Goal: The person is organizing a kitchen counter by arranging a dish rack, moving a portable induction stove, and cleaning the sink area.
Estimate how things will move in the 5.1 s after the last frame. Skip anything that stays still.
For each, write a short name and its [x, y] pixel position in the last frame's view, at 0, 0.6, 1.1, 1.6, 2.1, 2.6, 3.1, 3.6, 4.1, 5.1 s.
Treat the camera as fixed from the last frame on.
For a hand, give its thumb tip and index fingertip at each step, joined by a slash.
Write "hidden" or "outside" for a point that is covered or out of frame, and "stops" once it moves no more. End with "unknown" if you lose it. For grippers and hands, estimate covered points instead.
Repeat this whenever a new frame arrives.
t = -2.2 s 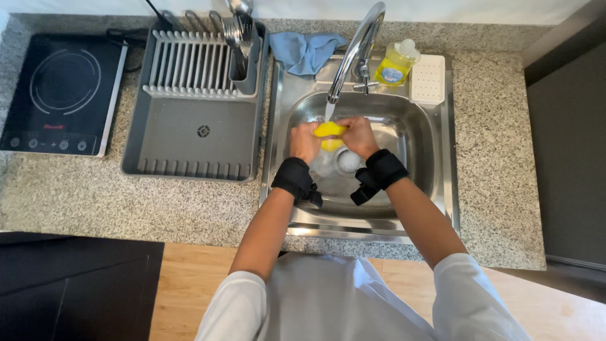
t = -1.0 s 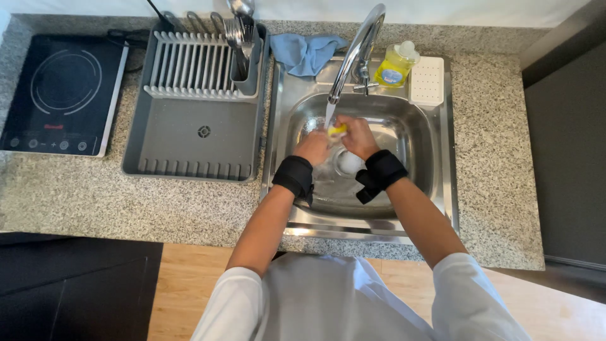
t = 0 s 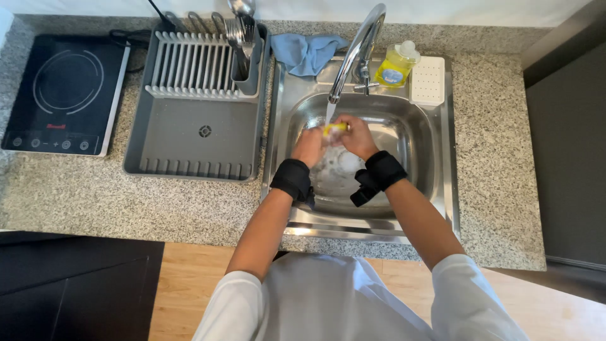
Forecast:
left hand: [323, 147]/[324, 132] [328, 138]/[323, 117] [333, 143]/[327, 124] [322, 139]/[323, 129] [331, 141]/[320, 115] [325, 140]/[325, 131] [329, 137]/[323, 117] [328, 136]/[326, 132] [328, 129]/[324, 120] [322, 128]/[317, 118]
right hand: [337, 133]/[336, 126] [331, 141]/[327, 118] [334, 131]/[334, 124] [329, 131]/[333, 131] [327, 143]/[327, 115] [330, 135]/[331, 130] [329, 136]/[329, 117] [328, 131]/[330, 127] [332, 122]/[331, 114] [327, 127]/[324, 120]

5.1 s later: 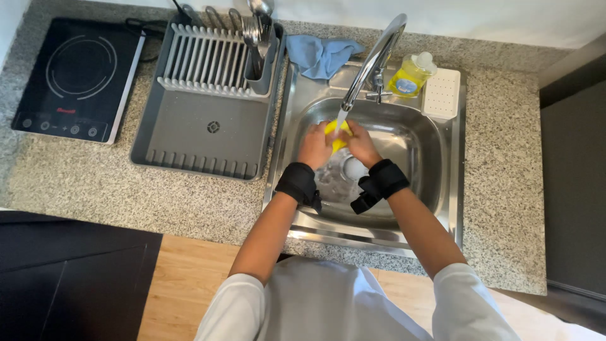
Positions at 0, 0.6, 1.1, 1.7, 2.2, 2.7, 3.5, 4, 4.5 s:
yellow sponge with dark scouring side: [338, 134] [339, 144] [338, 140] [340, 141] [340, 140] [354, 141] [373, 135] [391, 143] [394, 143]
left hand: [333, 133]/[329, 122] [331, 136]/[329, 125] [349, 161]/[327, 121] [341, 157]/[329, 138] [344, 160]/[320, 124] [353, 155]/[355, 136] [383, 134]/[365, 131] [394, 138]/[380, 138] [388, 129]/[378, 139]
right hand: [338, 132]/[336, 124] [341, 135]/[344, 129] [338, 131]/[331, 126] [340, 137]/[343, 131] [346, 166]/[346, 127] [358, 160]/[360, 135] [375, 145]/[376, 133] [392, 151]/[395, 139] [390, 153]/[398, 127]

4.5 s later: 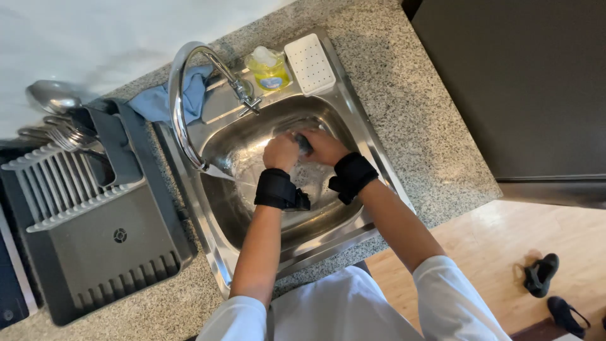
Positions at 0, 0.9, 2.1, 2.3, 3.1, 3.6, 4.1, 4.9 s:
yellow sponge with dark scouring side: [302, 143] [313, 145] [312, 135] [312, 135] [310, 141] [309, 144] [278, 166] [243, 184]
left hand: [290, 132]/[288, 144] [310, 152]/[304, 146] [305, 149]/[301, 128] [306, 150]/[302, 132] [302, 145]/[301, 141] [305, 158]/[299, 149] [275, 180]/[261, 166] [240, 189]/[228, 175]
right hand: [302, 157]/[293, 131] [315, 161]/[316, 141] [316, 142]/[313, 135] [317, 142]/[320, 136] [318, 146]/[316, 140] [317, 149]/[311, 142] [281, 163]/[277, 154] [242, 185]/[241, 180]

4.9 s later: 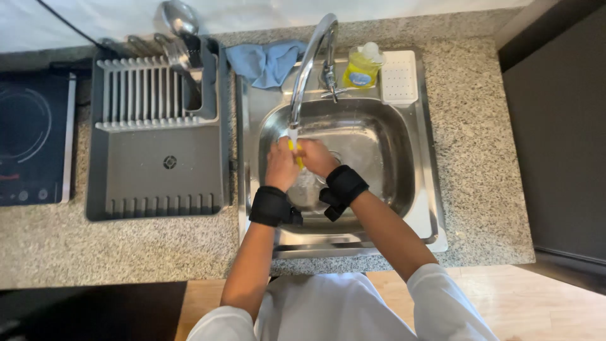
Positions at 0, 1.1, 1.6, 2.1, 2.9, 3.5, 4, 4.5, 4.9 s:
left hand: [293, 156]/[287, 139] [295, 168]/[287, 151] [290, 165]/[286, 158] [291, 167]/[283, 149] [290, 159]/[287, 154] [293, 163]/[287, 155] [290, 162]/[288, 149] [299, 173]/[289, 152] [293, 160]/[289, 159]
right hand: [295, 153]/[296, 148] [293, 172]/[284, 141] [310, 159]/[306, 154] [301, 163]/[296, 151] [309, 158]/[304, 151] [294, 176]/[287, 147] [290, 182]/[285, 151] [296, 173]/[297, 157] [299, 164]/[306, 160]

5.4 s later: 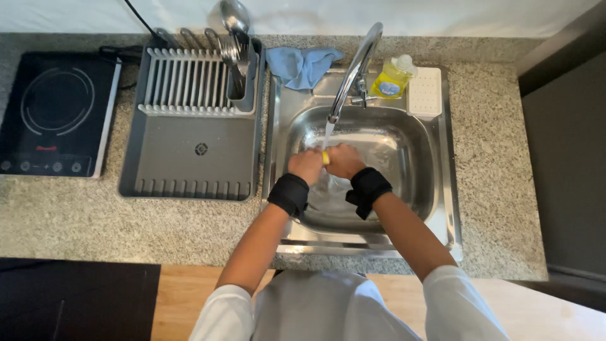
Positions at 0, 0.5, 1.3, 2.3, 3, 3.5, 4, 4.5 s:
yellow sponge with dark scouring side: [326, 158] [327, 156] [326, 154] [322, 152] [329, 157] [328, 150] [330, 149] [325, 139]
left hand: [321, 164]/[317, 154] [315, 160]/[313, 156] [317, 159]/[315, 156] [314, 155]/[312, 152] [331, 167]/[320, 146] [323, 163]/[314, 142] [322, 162]/[317, 143] [326, 158]/[311, 132]
right hand: [326, 168]/[331, 161] [327, 167]/[324, 159] [328, 162]/[324, 153] [334, 159]/[326, 150] [330, 155]/[333, 146] [326, 149]/[327, 136] [329, 149]/[326, 138] [331, 148]/[329, 128]

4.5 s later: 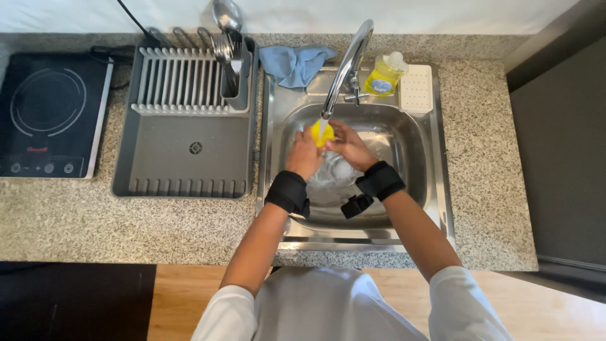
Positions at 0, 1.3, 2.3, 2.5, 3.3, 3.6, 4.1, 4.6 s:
yellow sponge with dark scouring side: [323, 134] [319, 144] [322, 130] [322, 130] [348, 138] [372, 106] [335, 138] [365, 142]
left hand: [323, 153]/[308, 126] [324, 155]/[305, 127] [327, 139]/[307, 116] [328, 137]/[311, 118] [351, 137]/[349, 137] [342, 160]/[338, 158] [335, 161]/[334, 159] [336, 160]/[331, 149]
right hand: [328, 143]/[326, 122] [359, 122]/[354, 89] [351, 124]/[367, 92] [353, 125]/[366, 93] [349, 150]/[349, 125] [376, 121]/[380, 95] [349, 145]/[335, 128] [363, 141]/[369, 133]

